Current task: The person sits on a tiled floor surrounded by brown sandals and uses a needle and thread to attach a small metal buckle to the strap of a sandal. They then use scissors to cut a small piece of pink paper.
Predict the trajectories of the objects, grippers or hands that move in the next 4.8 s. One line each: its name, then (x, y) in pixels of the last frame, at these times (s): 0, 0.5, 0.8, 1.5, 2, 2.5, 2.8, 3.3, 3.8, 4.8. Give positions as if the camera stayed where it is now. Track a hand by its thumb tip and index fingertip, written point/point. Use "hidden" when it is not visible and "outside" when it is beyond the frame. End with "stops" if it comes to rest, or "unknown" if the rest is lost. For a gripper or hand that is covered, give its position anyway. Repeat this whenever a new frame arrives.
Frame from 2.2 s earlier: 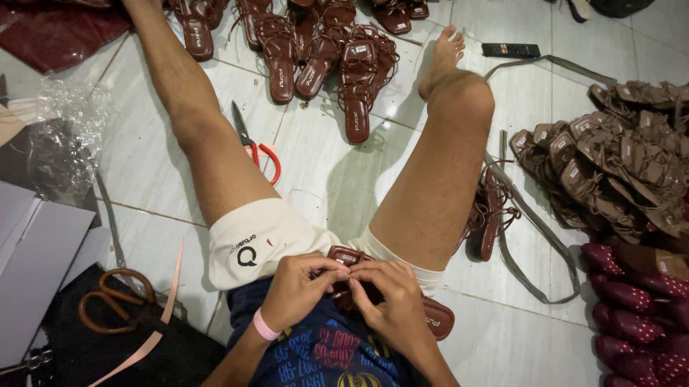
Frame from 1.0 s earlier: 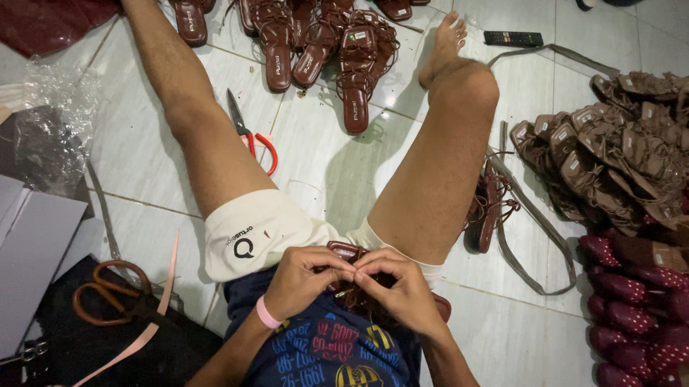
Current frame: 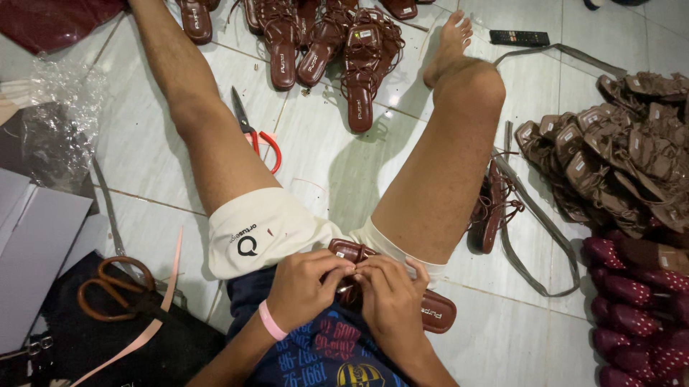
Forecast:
left hand: (346, 268)/(350, 267) (348, 268)/(350, 263) (346, 267)/(347, 263) (345, 263)/(345, 255) (347, 266)/(346, 263) (346, 267)/(345, 260) (350, 261)/(350, 255) (348, 257)/(347, 255) (347, 261)/(349, 257) (344, 256)/(344, 253)

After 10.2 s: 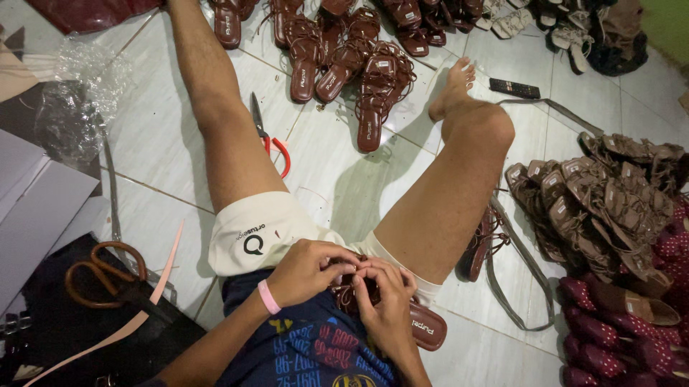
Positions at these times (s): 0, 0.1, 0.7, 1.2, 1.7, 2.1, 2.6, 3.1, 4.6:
left hand: (350, 268)/(356, 261) (347, 267)/(355, 256) (343, 300)/(351, 282) (349, 296)/(353, 286) (344, 291)/(356, 271) (346, 290)/(348, 281) (349, 276)/(357, 259) (368, 276)/(372, 262) (360, 271)/(362, 270)
right hand: (355, 281)/(359, 276) (357, 279)/(360, 274) (379, 280)/(373, 265) (395, 275)/(390, 264) (419, 292)/(414, 281) (409, 294)/(407, 282) (406, 296)/(405, 282) (406, 296)/(405, 282) (364, 285)/(366, 279)

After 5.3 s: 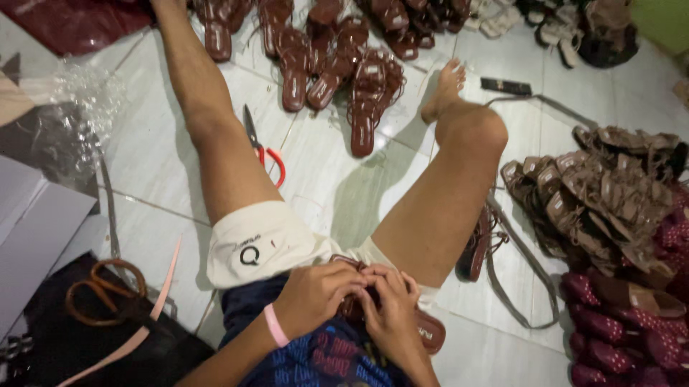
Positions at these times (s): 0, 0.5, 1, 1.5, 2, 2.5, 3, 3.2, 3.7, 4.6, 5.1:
brown strappy sandal: (384, 305) (379, 328) (339, 214) (347, 236) (330, 227) (341, 217) (339, 204) (342, 199) (345, 205) stops
left hand: (356, 288)/(364, 281) (297, 198)/(303, 195) (282, 187)/(287, 188) (286, 190)/(284, 189) (304, 240)/(305, 236) (308, 236)/(310, 233) (303, 231)/(303, 228) (306, 235)/(305, 233) (303, 232)/(304, 229) (321, 217)/(322, 218) (280, 166)/(276, 162)
right hand: (360, 293)/(363, 282) (367, 313)/(373, 257) (339, 180)/(352, 154) (344, 198)/(360, 179) (340, 239)/(346, 233) (347, 226)/(356, 211) (345, 221)/(366, 197) (342, 202)/(355, 186) (335, 198)/(335, 193) (323, 223)/(323, 224) (298, 186)/(305, 174)

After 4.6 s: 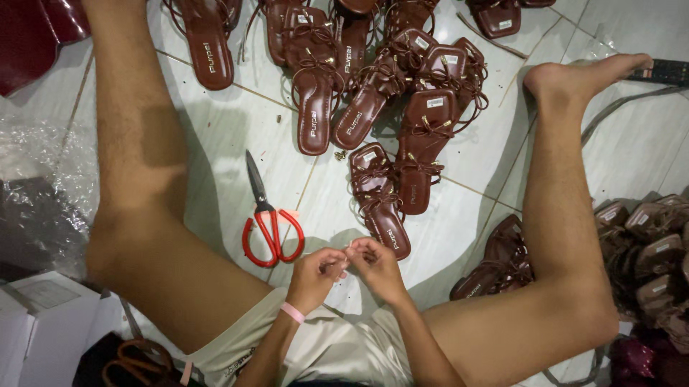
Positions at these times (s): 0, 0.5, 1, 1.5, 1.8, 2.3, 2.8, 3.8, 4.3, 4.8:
red-handled scissors: (265, 209) (265, 209) (270, 228) (311, 249) (390, 282) (394, 297) (370, 313) (362, 316) (360, 314) (361, 320)
small pink paper piece: hidden hidden hidden (279, 240) (304, 240) (330, 251) (331, 248) (322, 250) stops
left hand: (345, 262)/(347, 257) (273, 230)/(267, 220) (246, 236)/(249, 227) (273, 246)/(269, 233) (291, 245)/(287, 233) (331, 262)/(331, 252) (338, 275)/(332, 251) (331, 274)/(323, 254) stops
right hand: (349, 254)/(350, 250) (309, 227)/(319, 207) (309, 254)/(310, 235) (334, 292)/(333, 260) (383, 309)/(386, 285) (384, 311)/(380, 313) (372, 312)/(354, 308) (361, 359)/(367, 293) (365, 354)/(351, 302) (365, 368)/(354, 308)

